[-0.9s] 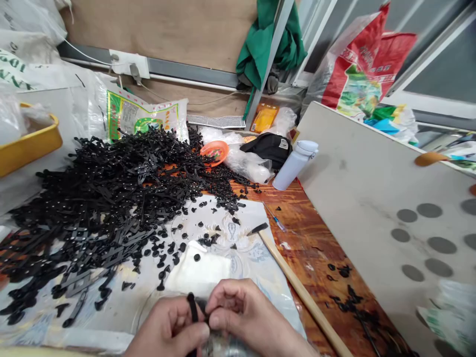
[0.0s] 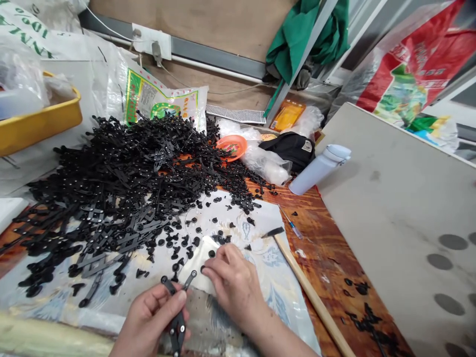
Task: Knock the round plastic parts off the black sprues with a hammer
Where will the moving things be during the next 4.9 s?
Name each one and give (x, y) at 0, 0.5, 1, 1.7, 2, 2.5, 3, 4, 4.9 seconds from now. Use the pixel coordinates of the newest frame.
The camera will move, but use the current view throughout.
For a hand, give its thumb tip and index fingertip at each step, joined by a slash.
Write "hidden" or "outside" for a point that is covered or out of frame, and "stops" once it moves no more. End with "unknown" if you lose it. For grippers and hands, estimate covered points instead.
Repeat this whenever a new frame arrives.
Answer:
wooden-handled hammer: (303, 282) (303, 282) (303, 282) (303, 282) (279, 237) (271, 244) stops
black plastic scissor linkage: (178, 319) (178, 318) (178, 323) (195, 338) (204, 328) (214, 332) (219, 332) stops
left hand: (191, 286)/(186, 293) (190, 286)/(185, 291) (193, 286)/(187, 295) (210, 288)/(203, 299) (222, 284)/(211, 293) (230, 286)/(218, 292) (232, 290)/(219, 296) stops
right hand: (212, 262)/(206, 264) (229, 261)/(220, 261) (231, 239)/(225, 243) (265, 251)/(266, 253) (286, 250)/(287, 250) (278, 257)/(275, 261) (279, 256)/(275, 261) (279, 256)/(274, 257) (279, 256)/(274, 256)

